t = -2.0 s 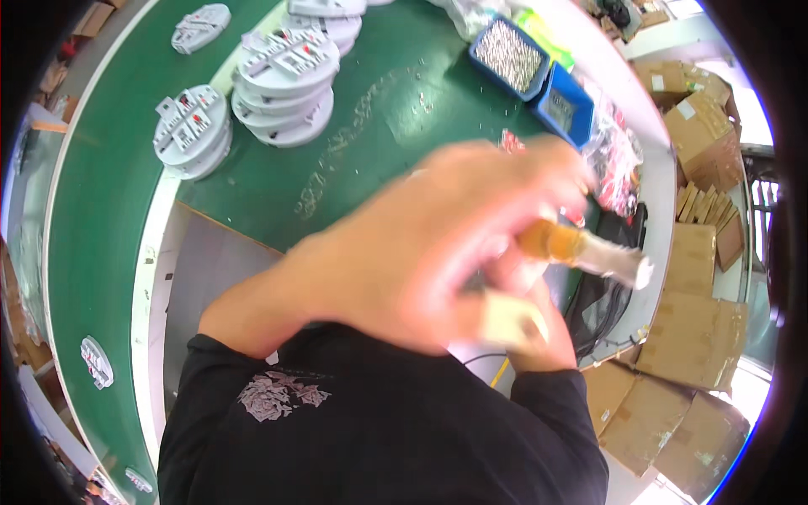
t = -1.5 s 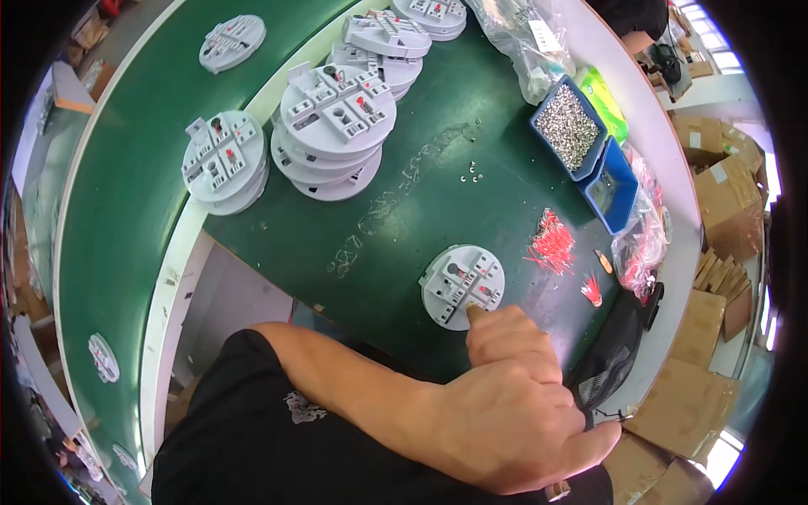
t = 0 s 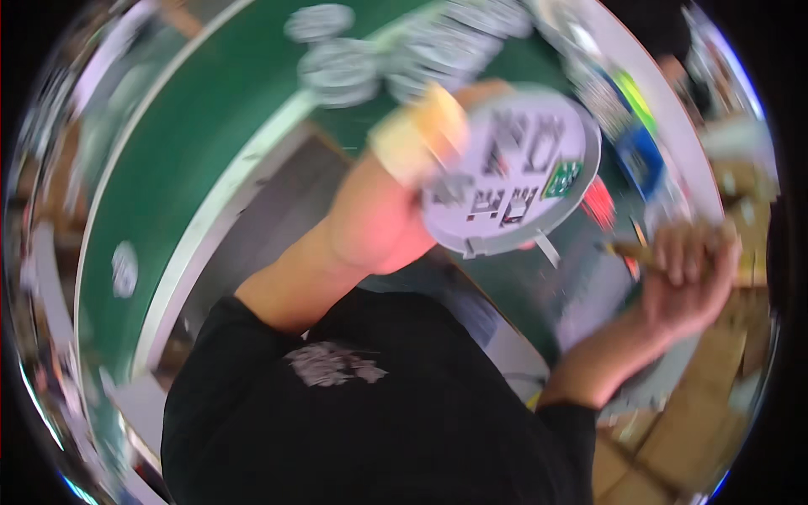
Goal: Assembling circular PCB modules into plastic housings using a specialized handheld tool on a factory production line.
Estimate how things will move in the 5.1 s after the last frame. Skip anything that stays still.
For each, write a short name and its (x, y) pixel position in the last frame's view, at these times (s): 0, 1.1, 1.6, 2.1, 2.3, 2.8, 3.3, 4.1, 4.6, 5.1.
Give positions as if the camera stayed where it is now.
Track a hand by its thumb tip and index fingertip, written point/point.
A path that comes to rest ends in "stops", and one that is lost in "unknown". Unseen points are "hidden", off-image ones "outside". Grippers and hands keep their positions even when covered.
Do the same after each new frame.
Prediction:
yellow tape-wrapped hand tool: (663, 258) hidden (598, 372) (608, 311) (607, 273) (610, 272) (615, 310) (620, 337) (611, 215) (602, 201)
round grey plastic housing: (509, 170) (102, 380) hidden hidden hidden hidden hidden hidden hidden hidden
round grey plastic housing: (117, 281) (117, 281) (117, 281) (117, 281) (117, 281) (111, 288) (115, 200) (393, 47) stops
round grey plastic housing: (318, 23) (318, 23) (318, 23) (318, 23) (318, 23) (318, 23) (318, 23) (245, 60) (209, 85) (338, 139)
left hand: (421, 99)/(519, 96) (97, 364)/(98, 378) (109, 204)/(98, 204) (102, 342)/(95, 342) (103, 329)/(98, 338) (120, 278)/(105, 282) (132, 202)/(111, 204) (353, 44)/(346, 3) (219, 71)/(220, 56) (339, 125)/(356, 99)
right hand: (733, 243)/(711, 257) (664, 262)/(654, 245) (632, 353)/(616, 367) (637, 281)/(631, 282) (633, 240)/(627, 256) (634, 253)/(627, 270) (638, 296)/(630, 302) (638, 325)/(631, 325) (606, 223)/(614, 214) (594, 209)/(602, 207)

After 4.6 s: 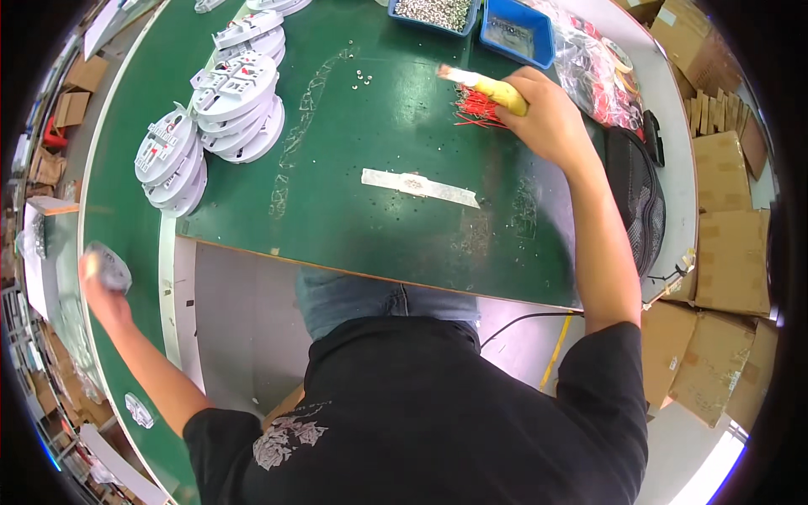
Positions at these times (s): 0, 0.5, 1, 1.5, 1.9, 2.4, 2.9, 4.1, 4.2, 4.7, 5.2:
yellow tape-wrapped hand tool: (502, 95) (480, 87) (515, 115) (467, 135) (473, 110) (426, 206) (538, 124) (544, 66) (564, 82) (658, 178) (658, 270)
round grey plastic housing: (107, 268) (196, 250) (392, 145) (401, 157) (413, 164) (399, 173) (368, 131) (391, 172) stops
short red wire: hidden hidden (446, 119) (435, 138) (427, 153) (418, 170) hidden hidden hidden hidden hidden
short red wire: hidden hidden hidden hidden hidden hidden hidden hidden (446, 113) (451, 124) (566, 169)
left hand: (99, 261)/(94, 246) (164, 268)/(174, 217) (375, 149)/(356, 89) (404, 163)/(401, 108) (428, 170)/(417, 116) (398, 146)/(383, 116) (354, 137)/(354, 112) (424, 119)/(429, 109) (425, 115)/(433, 110) (458, 102)/(471, 107) (562, 173)/(562, 164)
right hand: (502, 107)/(506, 90) (477, 103)/(487, 93) (472, 142)/(477, 131) (463, 158)/(470, 143) (461, 153)/(471, 140) (443, 199)/(440, 175) (489, 133)/(483, 108) (610, 26)/(575, 18) (646, 50)/(617, 40) (719, 173)/(710, 165) (704, 272)/(698, 265)

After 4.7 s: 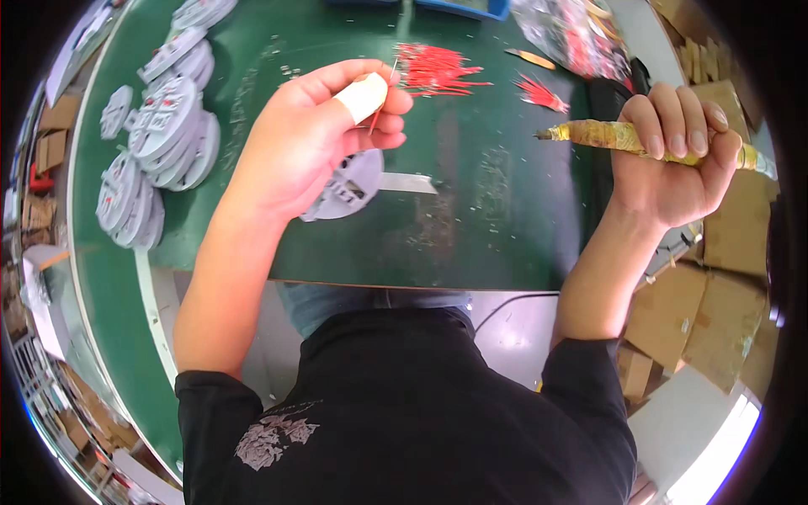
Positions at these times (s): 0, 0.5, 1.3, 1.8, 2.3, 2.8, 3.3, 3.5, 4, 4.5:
yellow tape-wrapped hand tool: (656, 143) (660, 249) (678, 245) outside (356, 9) (396, 63) (451, 88) (460, 90) (485, 129) (387, 148)
short red wire: (380, 107) (545, 134) hidden hidden hidden hidden hidden hidden hidden hidden
left hand: (382, 81)/(404, 81) (539, 140)/(539, 129) (541, 141)/(542, 125) (316, 209)/(321, 191) (257, 126)/(262, 102) (276, 132)/(301, 107) (306, 152)/(317, 118) (322, 165)/(323, 114) (359, 227)/(335, 140) (370, 228)/(340, 148)
right hand: (733, 139)/(723, 129) (714, 252)/(708, 247) (745, 243)/(731, 233) outside outside outside (671, 46)/(580, 6) (660, 29)/outside (612, 77)/(522, 53) (439, 98)/(352, 117)

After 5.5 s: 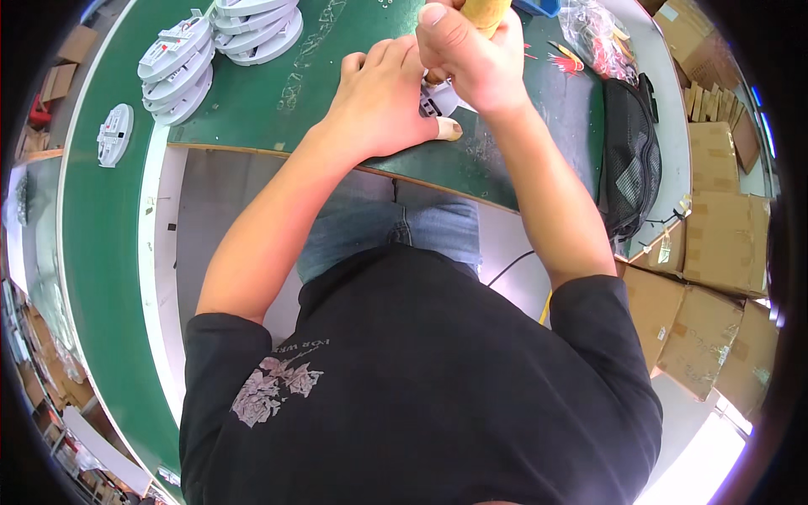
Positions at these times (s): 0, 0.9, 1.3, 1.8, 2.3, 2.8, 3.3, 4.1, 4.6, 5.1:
yellow tape-wrapped hand tool: (477, 18) (485, 16) (488, 26) (479, 42) (457, 57) (482, 37) (472, 50) (456, 51) (431, 116) (509, 25)
round grey plastic housing: (423, 88) (391, 50) (395, 57) (382, 54) (382, 54) (389, 59) (394, 64) (366, 99) (305, 96) (77, 214)
short red wire: hidden (411, 23) (416, 47) (400, 26) (397, 32) (395, 37) hidden hidden hidden hidden
left hand: (446, 130)/(426, 65) (318, 26)/outside (393, 73)/outside (368, 52)/outside (367, 59)/(356, 0) (371, 52)/outside (354, 53)/(365, 2) (341, 93)/(342, 41) (280, 104)/(296, 69) (71, 200)/(69, 191)
right hand: (422, 12)/(426, 16) (432, 19)/(431, 31) (428, 22)/(425, 31) (406, 41)/(405, 29) (410, 68)/(411, 48) (405, 45)/(416, 38) (391, 57)/(401, 37) (402, 68)/(416, 71) (427, 124)/(435, 106) (510, 37)/(513, 29)

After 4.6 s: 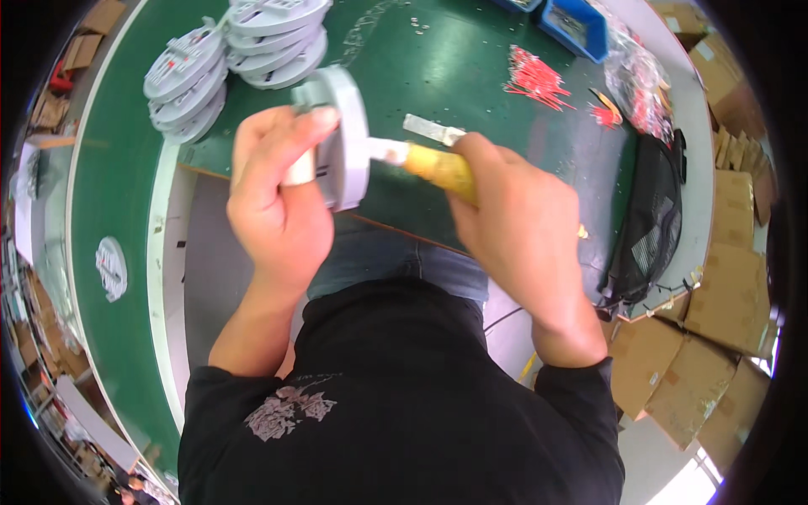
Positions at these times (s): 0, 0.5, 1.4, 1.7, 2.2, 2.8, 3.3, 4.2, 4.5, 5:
yellow tape-wrapped hand tool: (465, 179) (560, 69) (572, 67) (577, 63) (585, 110) (541, 138) (563, 143) (547, 147) (547, 98) (565, 183)
round grey plastic housing: (331, 139) (90, 202) hidden hidden hidden hidden hidden hidden hidden hidden
round grey plastic housing: (111, 268) (111, 268) (91, 254) (161, 160) (445, 114) (457, 145) (467, 140) (456, 140) (469, 138) (462, 159)
short red wire: hidden hidden hidden hidden (523, 95) (515, 112) (509, 126) (507, 143) (506, 149) (504, 159)
left hand: (302, 154)/(322, 118) (83, 188)/(82, 178) (87, 272)/(71, 258) (129, 191)/(126, 150) (435, 120)/(443, 62) (470, 134)/(479, 123) (472, 145)/(492, 89) (464, 148)/(475, 95) (480, 151)/(498, 100) (477, 148)/(474, 101)
right hand: (459, 188)/(471, 169) (560, 83)/(564, 73) (563, 77)/(574, 72) (560, 78)/(571, 77) (529, 122)/(539, 103) (504, 146)/(515, 120) (528, 151)/(527, 138) (533, 151)/(530, 131) (537, 122)/(549, 91) (523, 184)/(535, 135)

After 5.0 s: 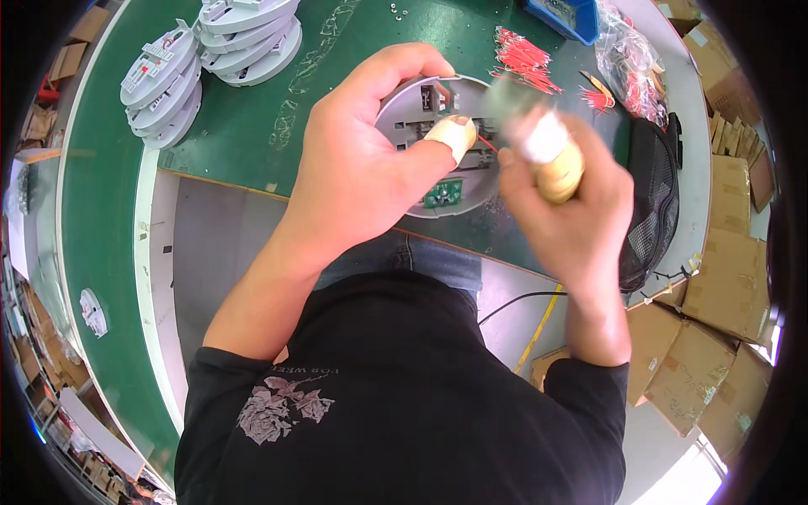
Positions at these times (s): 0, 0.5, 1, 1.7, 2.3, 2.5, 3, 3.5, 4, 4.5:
yellow tape-wrapped hand tool: (555, 167) (525, 159) outside (572, 34) (584, 73) (584, 76) (572, 72) (538, 46) (559, 55) (576, 77)
round grey plastic housing: (442, 146) (419, 114) (415, 111) stops
left hand: (457, 133)/(450, 82) (403, 86)/(398, 60) (421, 173)/(438, 164) (395, 45)/(400, 30) (385, 54)/(395, 41) (385, 57)/(389, 46) (389, 70)/(390, 50) (390, 48)/(393, 28) (405, 78)/(417, 50) (432, 145)/(440, 63)
right hand: (510, 170)/(520, 116) (526, 151)/(530, 112) outside (654, 29)/(624, 0) (683, 97)/(658, 49) (692, 107)/(671, 58) (679, 87)/(655, 50) (624, 21)/outside (644, 27)/(626, 20) (652, 38)/(623, 29)

